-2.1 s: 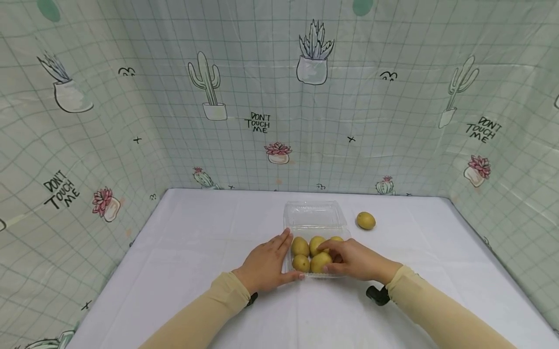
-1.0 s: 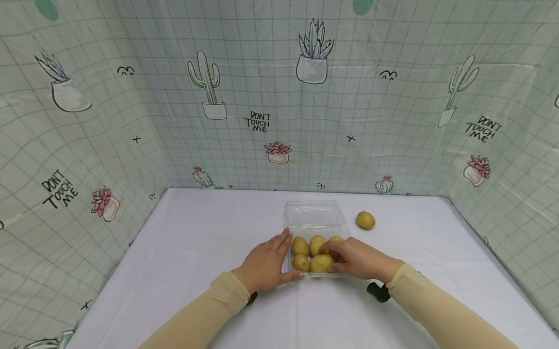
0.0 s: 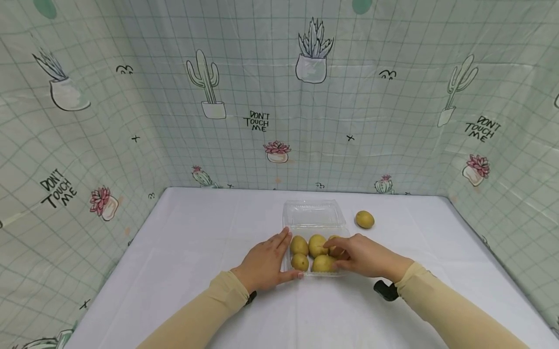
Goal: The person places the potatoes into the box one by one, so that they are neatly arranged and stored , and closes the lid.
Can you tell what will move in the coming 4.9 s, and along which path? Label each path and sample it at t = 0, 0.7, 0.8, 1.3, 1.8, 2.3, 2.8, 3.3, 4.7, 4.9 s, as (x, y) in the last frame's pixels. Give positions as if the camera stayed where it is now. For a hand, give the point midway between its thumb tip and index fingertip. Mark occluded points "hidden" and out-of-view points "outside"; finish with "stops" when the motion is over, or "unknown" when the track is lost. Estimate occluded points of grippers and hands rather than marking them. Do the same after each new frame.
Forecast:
right hand: (331, 256) (362, 228) (366, 227) (378, 223) (377, 217) (374, 217) (367, 217) (363, 217) stops

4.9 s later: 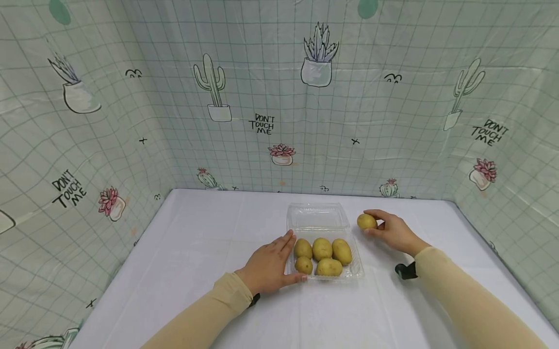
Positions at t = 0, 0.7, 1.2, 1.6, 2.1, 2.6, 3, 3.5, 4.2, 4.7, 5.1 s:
yellow potato: (367, 222) (352, 245) (350, 257) (349, 261) (349, 263) stops
right hand: (365, 221) (351, 244) (349, 257) stops

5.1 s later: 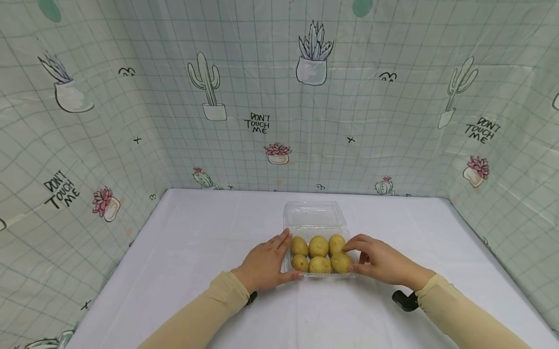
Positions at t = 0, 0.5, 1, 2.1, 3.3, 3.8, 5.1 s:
right hand: (345, 259) (349, 250) (349, 236) (345, 228) (346, 220) (349, 219) (359, 227)

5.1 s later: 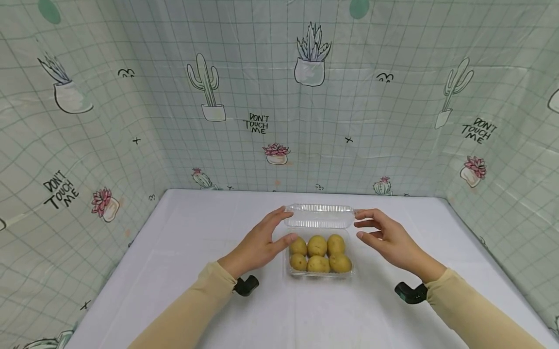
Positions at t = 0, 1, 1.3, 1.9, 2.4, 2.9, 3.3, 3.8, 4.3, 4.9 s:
left hand: (297, 223) (295, 225) (294, 227) (293, 232) (293, 242) (292, 250) stops
right hand: (358, 226) (358, 228) (357, 232) (356, 237) (354, 247) (353, 251) stops

